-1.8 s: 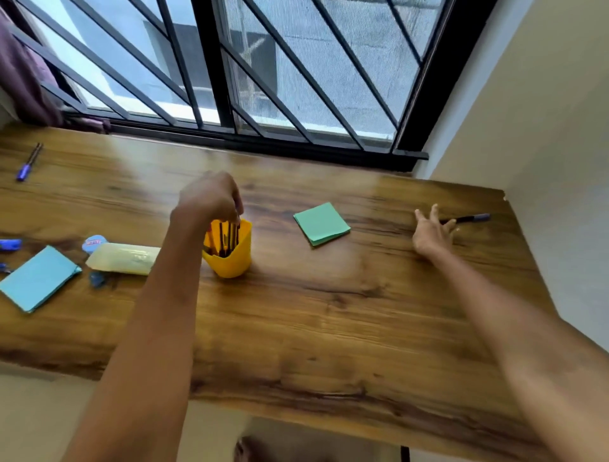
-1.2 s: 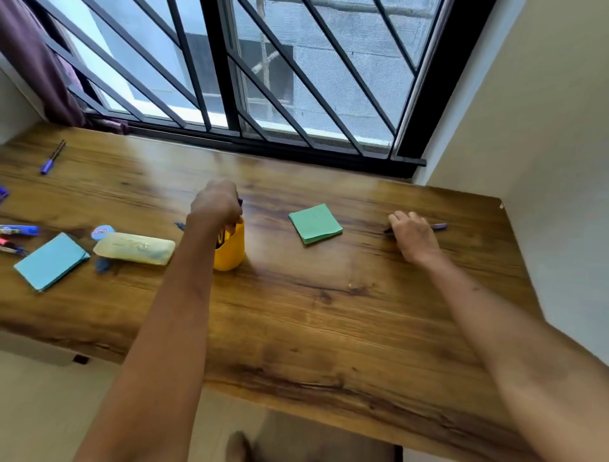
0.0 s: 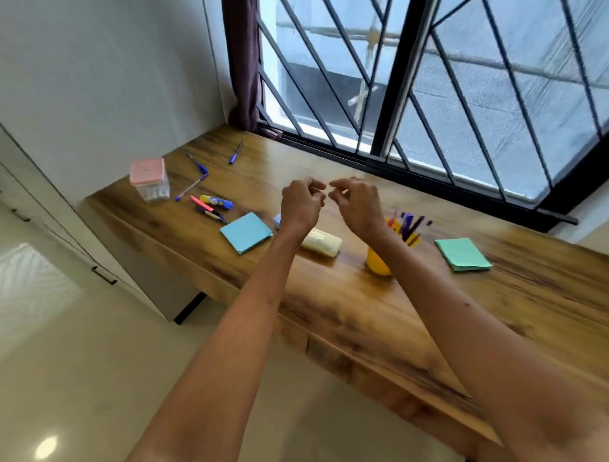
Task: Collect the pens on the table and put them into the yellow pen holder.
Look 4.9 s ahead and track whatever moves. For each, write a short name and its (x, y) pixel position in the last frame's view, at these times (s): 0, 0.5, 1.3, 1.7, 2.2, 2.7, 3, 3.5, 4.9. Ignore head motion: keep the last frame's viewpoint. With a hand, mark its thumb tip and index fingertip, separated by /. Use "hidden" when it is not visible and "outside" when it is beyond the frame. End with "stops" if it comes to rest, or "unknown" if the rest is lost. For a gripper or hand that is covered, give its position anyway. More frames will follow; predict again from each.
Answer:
yellow pen holder: (383, 257) (383, 257) (383, 257) (383, 257) (383, 257) (387, 254) (379, 241) (295, 181) (270, 183)
black pen: (413, 229) (413, 229) (413, 229) (413, 229) (413, 229) (413, 229) (368, 200) (306, 161) (279, 166)
pink-red pen: (203, 204) (206, 200) (211, 194) (293, 150) (425, 196) (405, 242) (395, 228) (311, 160) (282, 172)
slim dark pen: (214, 216) (214, 216) (223, 233) (267, 163) (390, 210) (390, 228) (382, 218) (294, 159) (268, 167)
blue and yellow glue stick: (217, 202) (217, 202) (217, 202) (217, 202) (217, 202) (217, 202) (217, 202) (217, 202) (224, 184)
left hand: (321, 193)/(322, 187) (199, 201)/(204, 199) (217, 207)/(218, 208) (263, 154)/(261, 154) (393, 190)/(397, 186) (383, 214)/(381, 218) (368, 214)/(369, 222) (280, 161)/(283, 164) (200, 174)/(200, 173)
right hand: (333, 192)/(331, 184) (228, 207)/(227, 209) (213, 207)/(213, 211) (281, 167)/(291, 153) (417, 199)/(410, 198) (422, 229)/(412, 242) (401, 219)/(392, 228) (309, 163)/(306, 166) (229, 185)/(232, 187)

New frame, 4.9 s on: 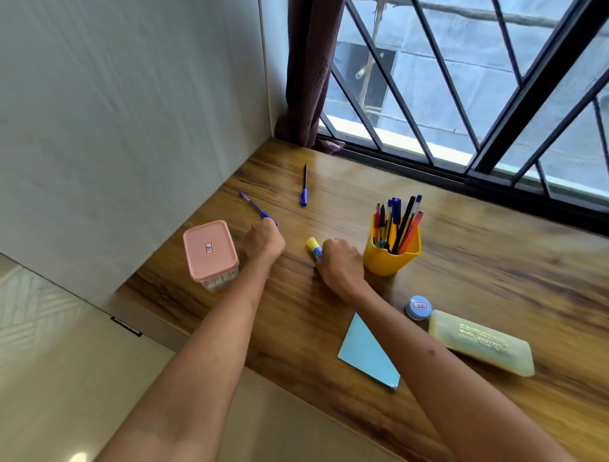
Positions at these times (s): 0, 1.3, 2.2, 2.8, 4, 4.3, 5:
yellow pen holder: (391, 250) (391, 250) (391, 250) (391, 250) (428, 258) (512, 280) outside
black pen: (403, 224) (403, 224) hidden hidden (451, 222) (547, 245) outside
pink-red pen: (411, 232) (411, 232) (411, 232) (411, 232) (457, 231) (554, 255) outside
blue-capped pen with dark barrel: (304, 185) (307, 202) (397, 214) (406, 220) hidden hidden hidden
blue ballpoint pen: (257, 208) (278, 201) (376, 199) hidden hidden hidden hidden
clear ballpoint pen with blue ends: hidden (272, 185) (389, 211) hidden hidden hidden hidden
left hand: (272, 233)/(267, 228) (283, 193)/(280, 199) (387, 211)/(383, 210) (410, 195)/(415, 194) (420, 223)/(415, 227) (506, 241)/(499, 250) outside
right hand: (324, 252)/(327, 252) (315, 211)/(318, 202) (401, 213)/(403, 214) (423, 202)/(422, 206) (470, 238)/(461, 252) (572, 266)/(560, 278) outside

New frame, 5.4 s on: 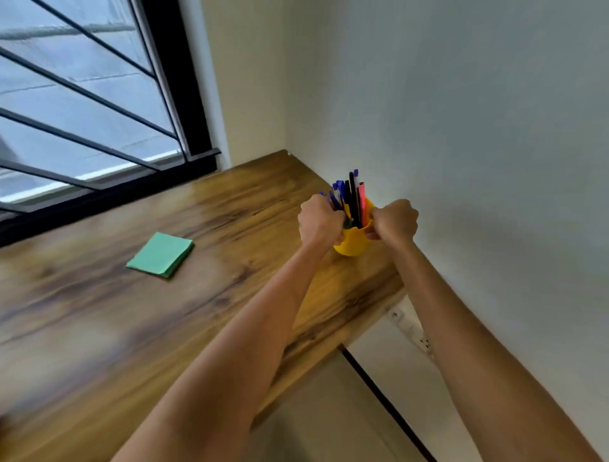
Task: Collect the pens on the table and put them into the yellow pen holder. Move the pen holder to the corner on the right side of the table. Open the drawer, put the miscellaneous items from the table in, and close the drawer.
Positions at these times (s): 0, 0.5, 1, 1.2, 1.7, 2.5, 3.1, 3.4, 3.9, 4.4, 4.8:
yellow pen holder: (353, 234) (391, 236) (393, 230) (388, 231) (388, 231) hidden hidden hidden hidden hidden hidden
black pen: (354, 198) (395, 204) (391, 202) (389, 202) (389, 202) hidden hidden hidden hidden hidden hidden
pink-red pen: (363, 204) (404, 210) (401, 205) (399, 206) (399, 206) hidden hidden hidden hidden hidden hidden
left hand: (333, 217)/(338, 221) (382, 223)/(383, 227) (383, 218)/(376, 227) (360, 212)/(366, 224) (256, 206)/(259, 209) outside outside outside outside outside outside
right hand: (374, 206)/(377, 215) (413, 229)/(409, 226) (430, 217)/(426, 227) (445, 205)/(444, 206) (291, 191)/(282, 194) outside outside outside outside outside outside

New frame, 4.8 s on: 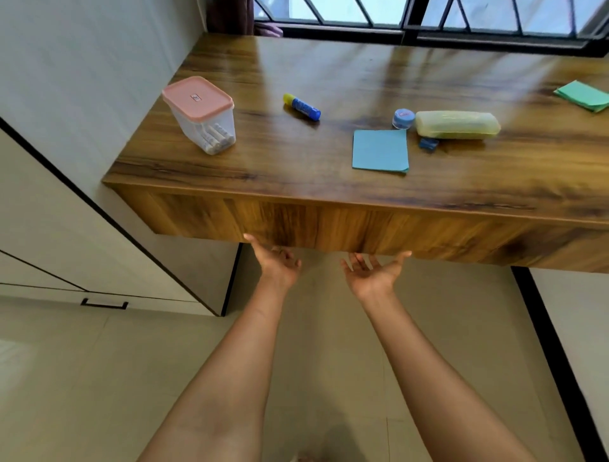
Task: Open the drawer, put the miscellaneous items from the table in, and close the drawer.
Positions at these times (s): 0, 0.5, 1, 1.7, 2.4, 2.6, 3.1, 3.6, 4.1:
clear container with pink lid: (201, 113) (201, 113) (201, 113) (201, 113) (201, 113) (203, 112) (212, 122) (190, 261) (181, 303)
wooden drawer: (322, 229) (330, 279) (330, 306) (332, 382) (319, 373) stops
left hand: (248, 234)/(286, 238) (241, 272)/(230, 287) (283, 283)/(275, 263) (269, 378)/(267, 361) (176, 134)/(181, 138) (176, 102)/(185, 116) (184, 119)/(184, 104) (156, 256)/(184, 223) (162, 265)/(174, 257)
right hand: (405, 245)/(367, 250) (390, 276)/(432, 287) (338, 296)/(350, 282) (347, 390)/(355, 374) (233, 126)/(242, 122) (223, 102)/(242, 87) (229, 92)/(245, 100) (210, 241)/(206, 231) (205, 281)/(209, 266)

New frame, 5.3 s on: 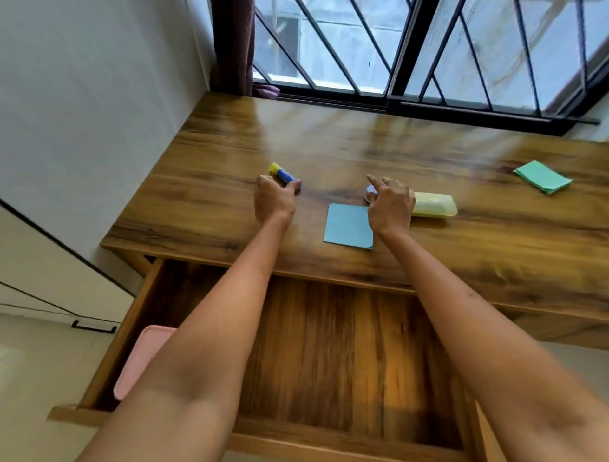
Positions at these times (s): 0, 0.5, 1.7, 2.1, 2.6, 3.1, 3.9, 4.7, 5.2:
blue and yellow glue stick: (284, 175) (284, 170) (192, 306) (231, 383) (241, 382) (207, 382) (197, 374) stops
small round jar with blue lid: (371, 194) (368, 194) (205, 271) (228, 316) (257, 312) (259, 327) (215, 393) hidden hidden
pale yellow plastic case: (426, 205) (426, 205) (426, 205) (426, 205) (426, 205) (426, 205) (426, 205) (426, 205) (409, 199)
left hand: (299, 178)/(275, 182) (307, 177)/(298, 174) (195, 267)/(199, 269) (191, 306)/(202, 302) (238, 375)/(250, 352) (205, 369)/(217, 367) (204, 335)/(217, 335) (373, 229)/(367, 215) (407, 214)/(398, 201)
right hand: (374, 192)/(371, 175) (368, 189)/(365, 185) (193, 270)/(197, 262) (216, 314)/(228, 315) (246, 309)/(259, 309) (247, 328)/(259, 325) (206, 402)/(225, 378) (409, 228)/(418, 196) (426, 217)/(419, 185)

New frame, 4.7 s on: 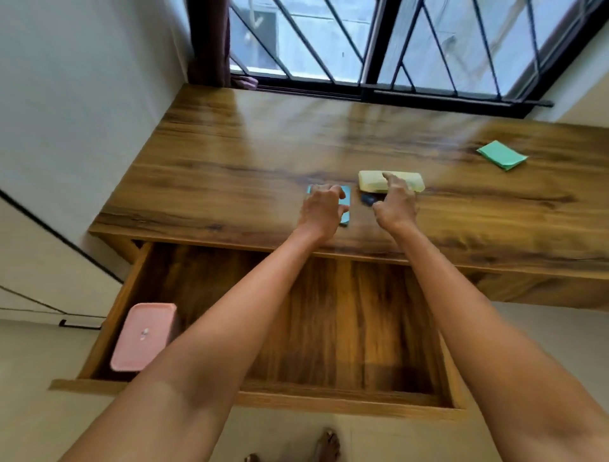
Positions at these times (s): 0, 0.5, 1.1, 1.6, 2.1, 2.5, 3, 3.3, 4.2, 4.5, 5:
pale yellow plastic case: (391, 182) (382, 178) (379, 177) (278, 295) (248, 295) (191, 294) (201, 297) (201, 297) hidden hidden hidden
green sticky note pad: (501, 155) (501, 155) (501, 155) (501, 155) (501, 155) (501, 155) (501, 155) (501, 155) (501, 155) (498, 152) (482, 149)
left hand: (347, 204)/(342, 193) (379, 191)/(371, 180) (350, 207)/(356, 200) (219, 323)/(232, 314) (211, 336)/(221, 328) (185, 272)/(202, 266) (196, 255)/(208, 252) (260, 210)/(263, 204) (485, 164)/(484, 146) (486, 158)/(481, 143) (471, 152)/(467, 149)
right hand: (380, 202)/(387, 173) (397, 194)/(390, 165) (367, 199)/(367, 173) (272, 315)/(271, 288) (240, 313)/(245, 278) (209, 299)/(192, 279) (203, 290)/(206, 266) (265, 221)/(263, 219) (492, 162)/(499, 151) (492, 164)/(493, 162) (505, 155)/(507, 154)

